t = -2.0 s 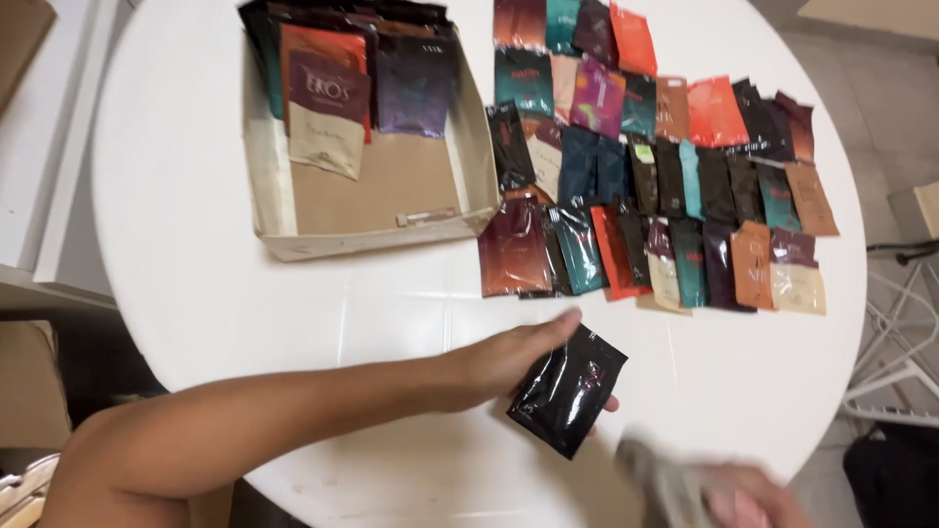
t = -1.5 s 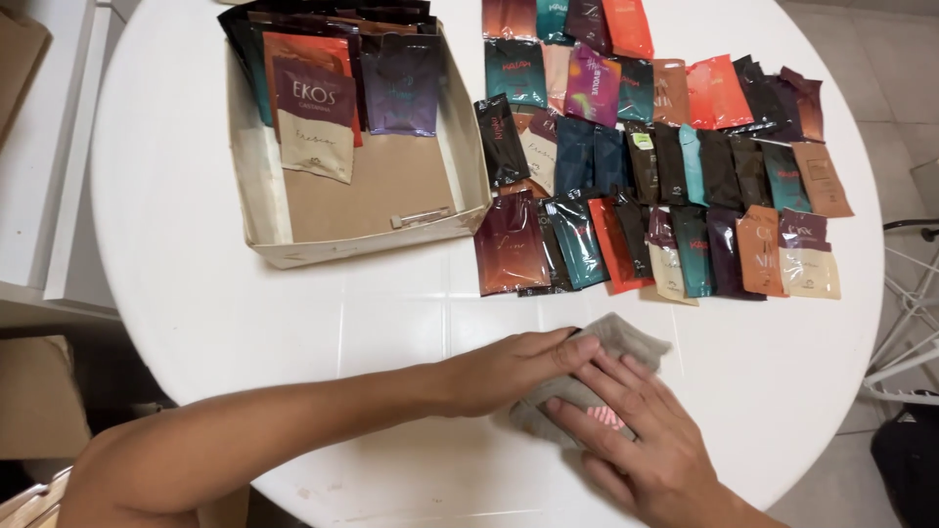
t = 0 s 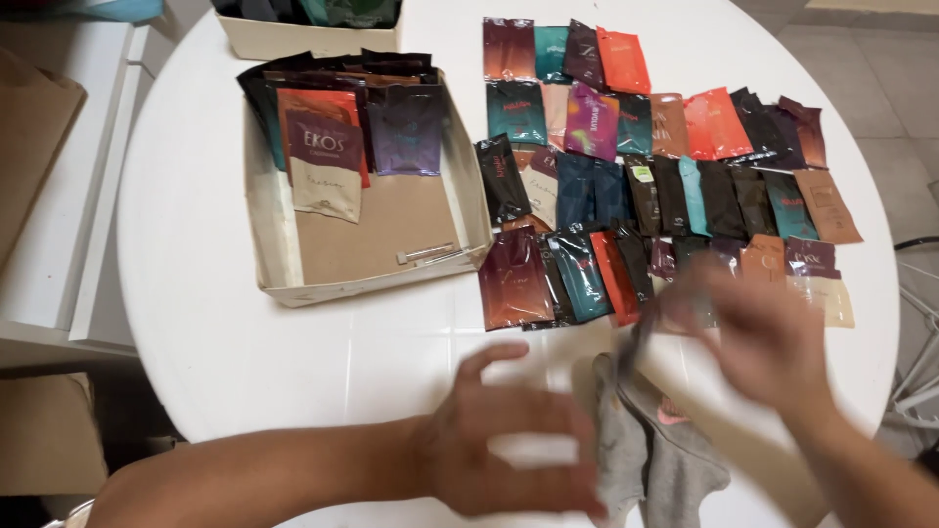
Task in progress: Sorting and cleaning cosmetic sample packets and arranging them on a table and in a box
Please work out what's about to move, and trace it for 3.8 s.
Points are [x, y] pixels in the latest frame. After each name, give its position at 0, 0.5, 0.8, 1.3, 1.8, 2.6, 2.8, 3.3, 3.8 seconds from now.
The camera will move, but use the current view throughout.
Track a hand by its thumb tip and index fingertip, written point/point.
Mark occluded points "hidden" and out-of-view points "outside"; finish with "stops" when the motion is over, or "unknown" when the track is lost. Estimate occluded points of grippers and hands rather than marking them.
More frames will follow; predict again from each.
grey Nike cloth: [648, 447] [648, 447] [648, 447] [648, 447] [648, 447] [694, 448] [610, 442] [676, 421] [663, 444]
black sachet: [640, 340] [704, 14] [651, 60] stops
purple gradient sachet: [406, 129] [406, 129] [406, 129] [406, 129] [556, 196] [591, 382] [603, 373] [588, 396] [557, 432]
left hand: [586, 506]/[596, 459] [566, 504]/[612, 484] unknown
right hand: [665, 305]/[659, 313] [719, 5]/[726, 18] [662, 55]/[677, 50] [440, 62]/[454, 45] [593, 172]/[606, 152] [671, 449]/[679, 399] [594, 458]/[585, 414] [665, 417]/[669, 374] outside/[588, 435]

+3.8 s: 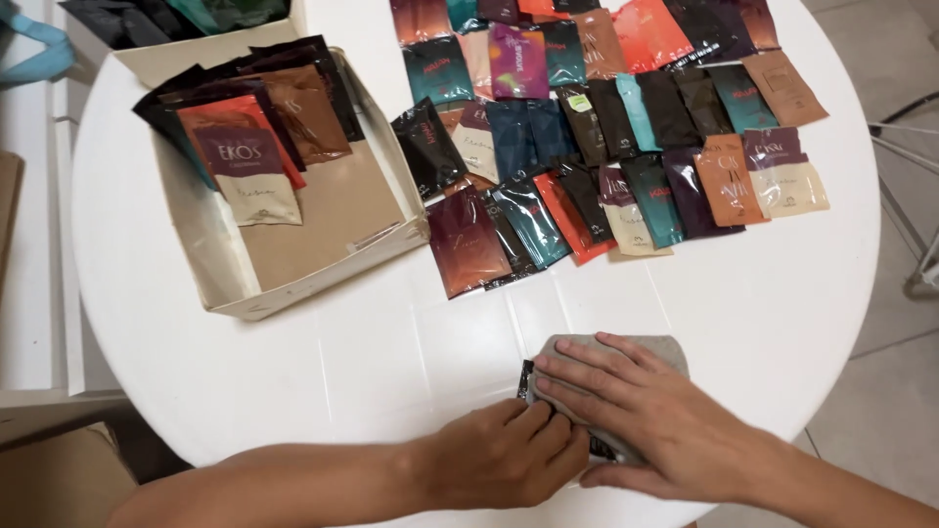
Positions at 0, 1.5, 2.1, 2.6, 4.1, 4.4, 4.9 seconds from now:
grey Nike cloth: [616, 374] [653, 369] [653, 369] [653, 369] [594, 355] [694, 378] [657, 372]
purple gradient sachet: [531, 384] [814, 162] stops
brown lettered sachet: [305, 114] [305, 114] [305, 114] [298, 126] [545, 382] [582, 362] [562, 389]
left hand: [580, 437]/[572, 430] [588, 441]/[582, 415] [532, 376]/[534, 344] [534, 385]/[535, 345] [560, 349]/[585, 316] [547, 357]/[571, 339] [574, 399]/[583, 383]
right hand: [577, 468]/[538, 382] [859, 129]/[892, 113] [297, 104]/[289, 66] [289, 103]/[283, 74] [562, 384]/[545, 345] [687, 406]/[666, 346] [659, 455]/[613, 370]

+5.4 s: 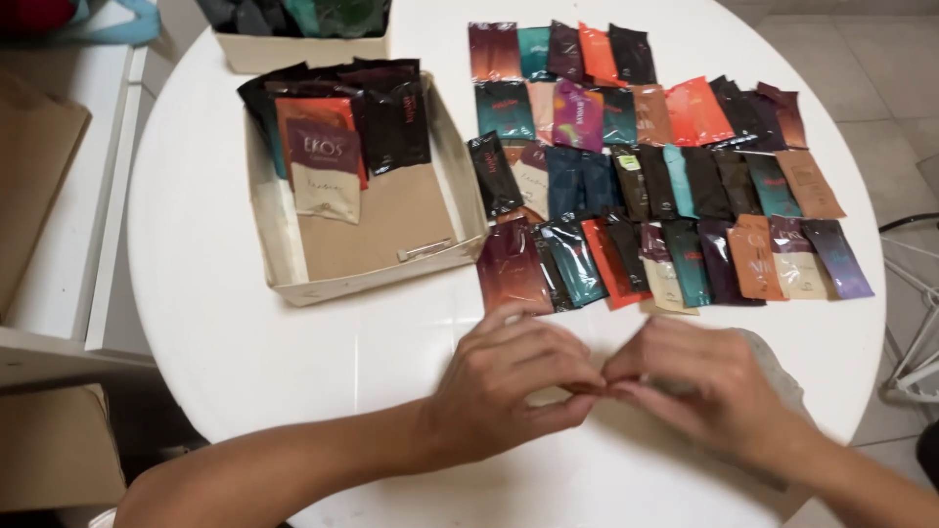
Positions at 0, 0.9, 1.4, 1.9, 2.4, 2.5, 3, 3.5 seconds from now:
grey Nike cloth: [770, 384] [770, 384] [770, 384] [770, 384] [630, 376] [606, 374] [638, 391] [719, 472]
brown lettered sachet: [605, 390] [477, 104] stops
black sachet with red lettering: [393, 123] [393, 123] [399, 106] [582, 367] [564, 383] [546, 422] [564, 339] [578, 416]
left hand: [599, 383]/[599, 373] [556, 483]/[617, 461] [576, 396]/[595, 346] [574, 323]/[610, 347] [576, 318]/[605, 362] [571, 314]/[618, 333] [578, 344]/[592, 327] [631, 426]/[651, 398]
right hand: [605, 387]/[611, 378] [475, 44]/[489, 32] [396, 85]/[415, 77] [663, 336]/[674, 306] [647, 414]/[631, 368] [591, 423]/[576, 349] [612, 436]/[587, 390] [640, 433]/[643, 380]

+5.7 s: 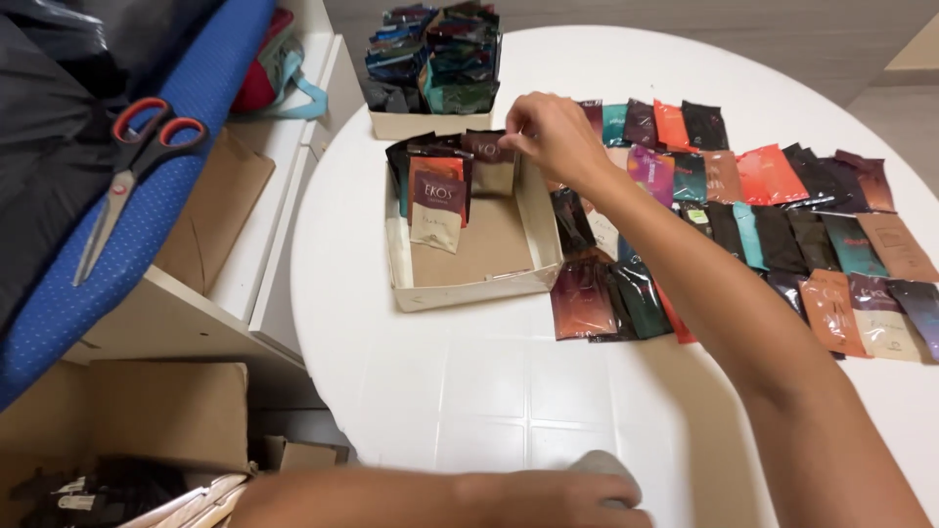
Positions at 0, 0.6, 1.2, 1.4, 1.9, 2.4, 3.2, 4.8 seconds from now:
grey Nike cloth: [605, 477] [640, 520] [700, 427] [687, 447] [736, 429] [697, 477] [736, 510] [830, 489]
maroon and cream Ekos sachet: [490, 161] [637, 425] [629, 444] [635, 435] [588, 443] [593, 380] stops
maroon and cream Ekos sachet: [437, 210] [437, 210] [437, 210] [437, 210] [437, 210] [437, 210] [471, 201] [744, 90]
left hand: outside outside outside/[642, 481] outside/[633, 498] [588, 496]/[600, 487] [528, 287]/[555, 259] [497, 219]/[435, 142] [745, 88]/[723, 67]
right hand: [497, 143]/[515, 141] outside/[686, 457] [668, 452]/[620, 406] [650, 507]/[612, 445] [748, 455]/[718, 398] outside/[681, 436] outside/[717, 497] [823, 513]/[824, 520]

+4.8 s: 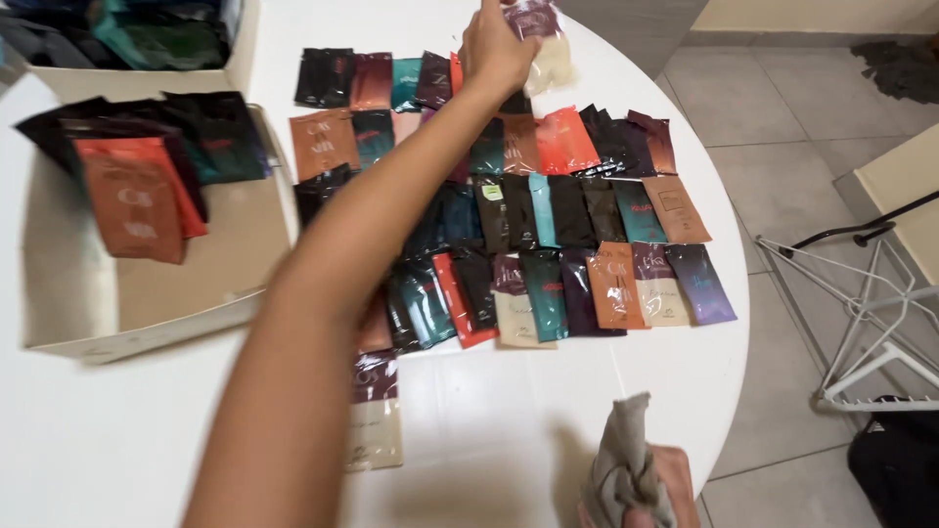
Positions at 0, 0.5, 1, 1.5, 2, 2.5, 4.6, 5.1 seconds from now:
grey Nike cloth: [624, 469] [585, 456] [545, 443] [554, 450] [647, 491] outside [482, 472] [482, 472]
maroon and cream Ekos sachet: [538, 44] [541, 63] [545, 86] stops
brown lettered sachet: [136, 210] [136, 210] [136, 210] [217, 205] [493, 460] [534, 475] [563, 85] [563, 85]
bright orange sachet: [154, 164] [154, 164] [154, 164] [154, 164] [154, 164] [154, 164] [154, 164] [132, 218]

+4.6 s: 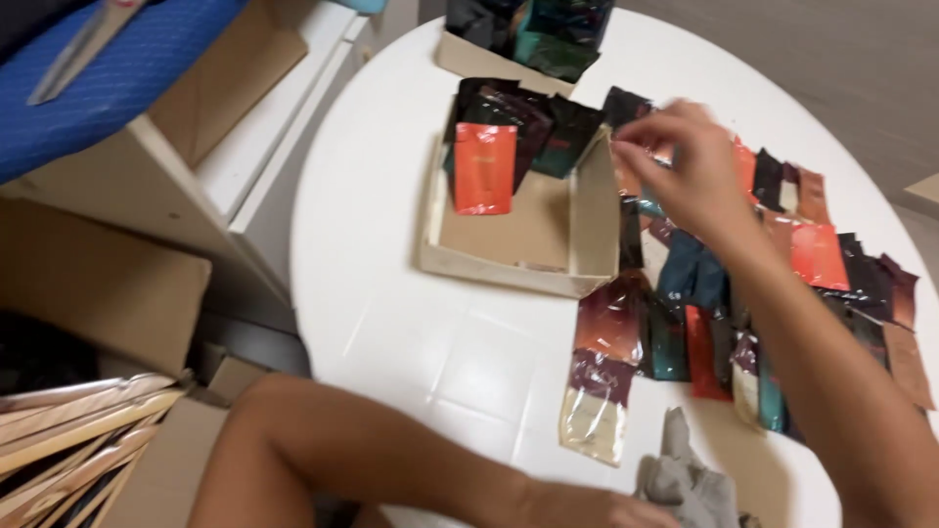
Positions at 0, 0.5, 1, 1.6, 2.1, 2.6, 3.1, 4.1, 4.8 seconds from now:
grey Nike cloth: [687, 481] [687, 481] [687, 481] outside [710, 514] outside outside outside outside
bright orange sachet: [484, 169] [501, 173] outside [676, 459] [726, 456] [741, 419] [671, 423] [720, 455] [720, 455]
teal Kaiak sachet: hidden [472, 146] [472, 146] [472, 146] [472, 146] [472, 146] [472, 146] [482, 157] outside
right hand: [615, 145]/[616, 143] [519, 171]/[519, 139] outside/[748, 523] outside [667, 513]/[691, 493] outside outside outside outside

